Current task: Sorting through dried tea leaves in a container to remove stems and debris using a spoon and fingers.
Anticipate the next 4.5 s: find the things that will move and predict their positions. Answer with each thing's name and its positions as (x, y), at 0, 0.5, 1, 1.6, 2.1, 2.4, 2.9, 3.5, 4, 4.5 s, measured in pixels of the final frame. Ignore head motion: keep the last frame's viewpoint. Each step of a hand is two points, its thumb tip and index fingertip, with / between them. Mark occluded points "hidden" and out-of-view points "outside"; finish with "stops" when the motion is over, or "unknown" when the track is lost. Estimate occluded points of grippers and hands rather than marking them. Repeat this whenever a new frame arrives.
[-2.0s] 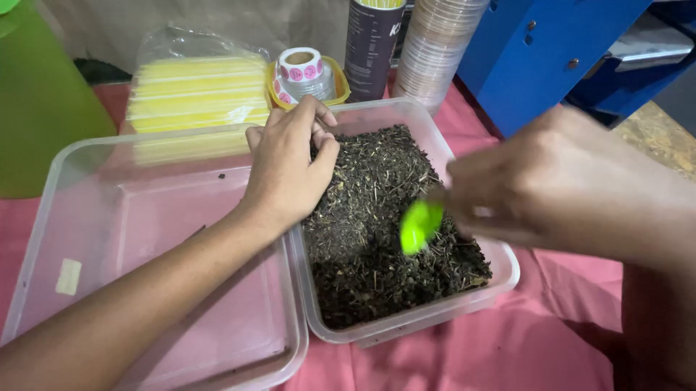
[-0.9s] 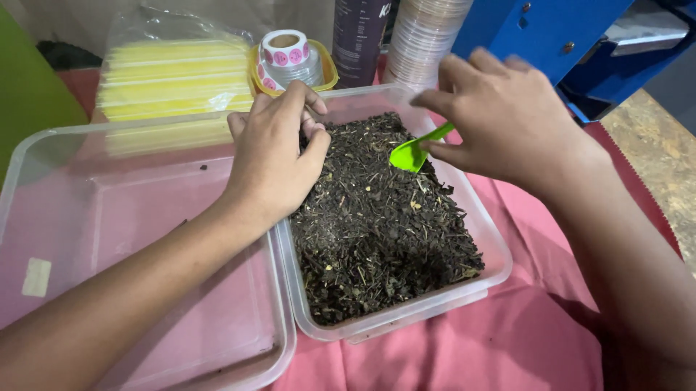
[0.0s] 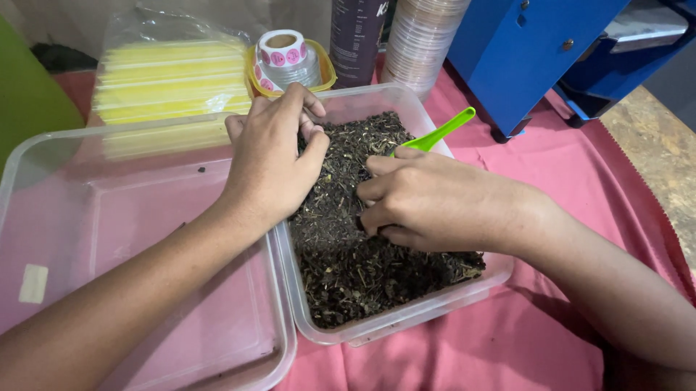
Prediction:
left hand: (316, 134)/(322, 120) (319, 136)/(323, 120) (318, 137)/(322, 121) (318, 136)/(322, 120) (322, 121)/(318, 122) (352, 151)/(349, 151) (369, 171)/(371, 177) (356, 151)/(362, 163) (355, 148)/(357, 160) (397, 195)/(390, 179)
right hand: (387, 234)/(382, 233) (396, 220)/(396, 205) (383, 256)/(402, 252) (382, 239)/(383, 239) (391, 207)/(394, 213) (408, 222)/(411, 226) (410, 242)/(416, 249) (404, 263)/(410, 259) (406, 259)/(399, 255) (426, 205)/(401, 178)

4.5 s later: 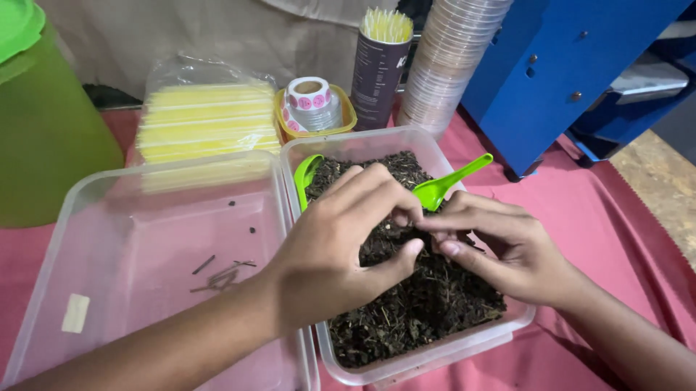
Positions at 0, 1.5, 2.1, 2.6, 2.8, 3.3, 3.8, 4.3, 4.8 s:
left hand: (421, 243)/(413, 227) (421, 240)/(404, 242) (425, 241)/(415, 238) (424, 243)/(415, 239) (421, 240)/(414, 239) (417, 237)/(413, 236) (424, 243)/(414, 239) (424, 241)/(415, 241) (421, 244)/(409, 242)
right hand: (444, 249)/(420, 222) (440, 240)/(433, 232) (448, 238)/(442, 238) (447, 239)/(439, 238) (443, 243)/(439, 238) (444, 247)/(438, 239) (439, 251)/(442, 242) (439, 250)/(435, 247) (436, 259)/(434, 249)

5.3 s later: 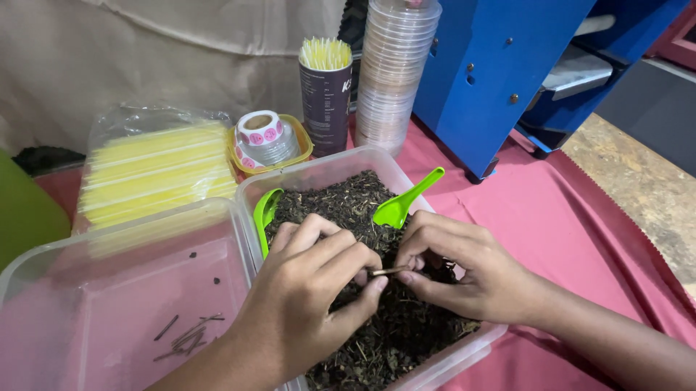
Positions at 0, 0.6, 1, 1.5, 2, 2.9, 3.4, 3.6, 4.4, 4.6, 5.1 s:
left hand: (381, 279)/(372, 277) (378, 277)/(372, 271) (376, 267)/(370, 265) (375, 269)/(373, 267) (375, 270)/(371, 267) (375, 275)/(369, 275) (378, 274)/(366, 281) (377, 272)/(371, 274) (378, 277)/(384, 269) (387, 288)/(391, 287) (378, 281)/(385, 274)
right hand: (397, 276)/(398, 271) (395, 270)/(397, 265) (400, 270)/(399, 268) (397, 272)/(400, 266) (398, 269)/(396, 262) (399, 275)/(399, 268) (396, 276)/(399, 268) (396, 271)/(396, 265) (390, 282)/(385, 262) (394, 283)/(391, 274) (397, 277)/(400, 278)

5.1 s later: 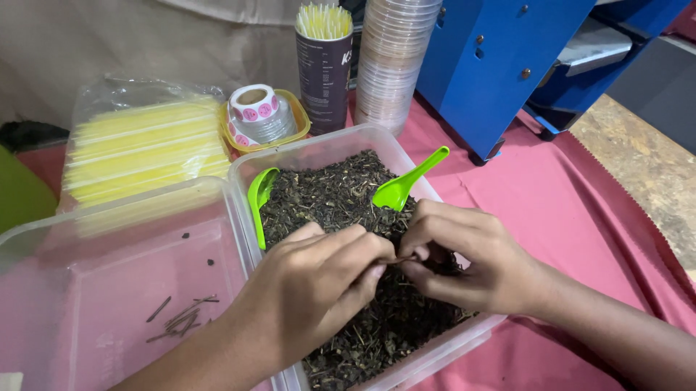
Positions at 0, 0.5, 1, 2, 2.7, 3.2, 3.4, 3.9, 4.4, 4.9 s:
left hand: (380, 264)/(387, 258) (377, 262)/(372, 262) (389, 273)/(384, 257) (386, 280)/(394, 258) (386, 273)/(389, 264) (384, 272)/(386, 265) (383, 269)/(385, 264) (384, 269)/(387, 260) (382, 267)/(369, 257) (376, 266)/(379, 255)
right hand: (400, 261)/(403, 262) (404, 271)/(401, 258) (415, 254)/(414, 244) (405, 260)/(403, 250) (404, 268)/(396, 260) (405, 267)/(397, 259) (403, 270)/(394, 255) (400, 267)/(394, 255) (403, 261)/(407, 252) (405, 265)/(403, 250)

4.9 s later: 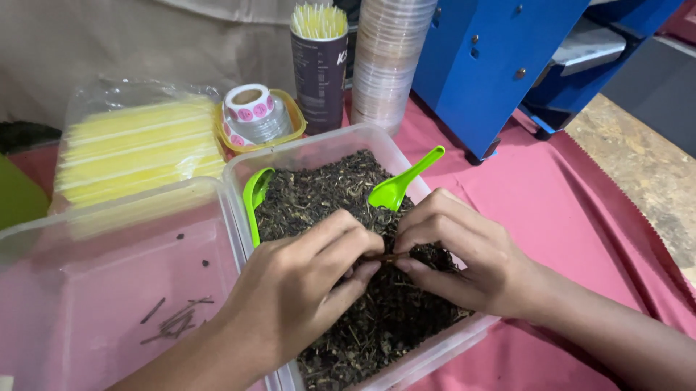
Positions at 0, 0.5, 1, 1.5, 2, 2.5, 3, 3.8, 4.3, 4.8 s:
green plastic spoon: (406, 177) (406, 177) (406, 177) (406, 177) (406, 177) (406, 177) (409, 173) (367, 161) (368, 168) (369, 173)
light brown tea stem: (388, 256) (390, 221) (179, 241) (189, 298) (156, 295) hidden hidden hidden hidden hidden
left hand: (372, 266)/(375, 256) (382, 228)/(386, 219) (175, 261)/(188, 237) (174, 318)/(174, 301) (149, 310)/(141, 302) (181, 335)/(162, 325) (232, 326)/(242, 297) (264, 222)/(263, 223) (222, 232)/(235, 165) (212, 255)/(235, 171)
right hand: (400, 265)/(399, 250) (398, 253)/(393, 229) (396, 258)/(386, 232) (383, 265)/(372, 237) (155, 307)/(188, 283) (188, 302)/(195, 278) (394, 188)/(400, 137) (385, 150)/(375, 156) (383, 165)/(369, 168) (374, 172)/(385, 170)

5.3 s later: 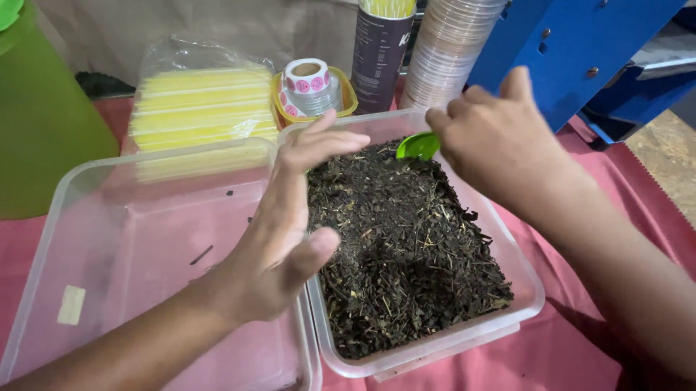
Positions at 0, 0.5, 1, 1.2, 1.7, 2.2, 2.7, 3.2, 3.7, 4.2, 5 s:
green plastic spoon: (434, 142) (406, 165) (401, 213) (406, 181) (425, 161) (453, 157) (452, 196) (410, 214) (416, 190) (395, 164) (428, 169)
left hand: (328, 232)/(356, 152) (366, 223)/(366, 168) (349, 210)/(341, 165) (348, 211)/(340, 164) (348, 235)/(352, 185) (356, 253)/(337, 213) (360, 274)/(322, 255) (309, 222)/(295, 213) (272, 218)/(305, 165) (302, 198)/(301, 174) (300, 198)/(295, 176)
right hand: (448, 136)/(453, 129) (403, 179)/(413, 175) (394, 232)/(425, 212) (416, 175)/(434, 177) (420, 171)/(429, 151) (449, 149)/(480, 151) (477, 177)/(496, 202) (417, 203)/(449, 226) (408, 195)/(436, 191) (405, 162)/(405, 154) (459, 148)/(472, 174)

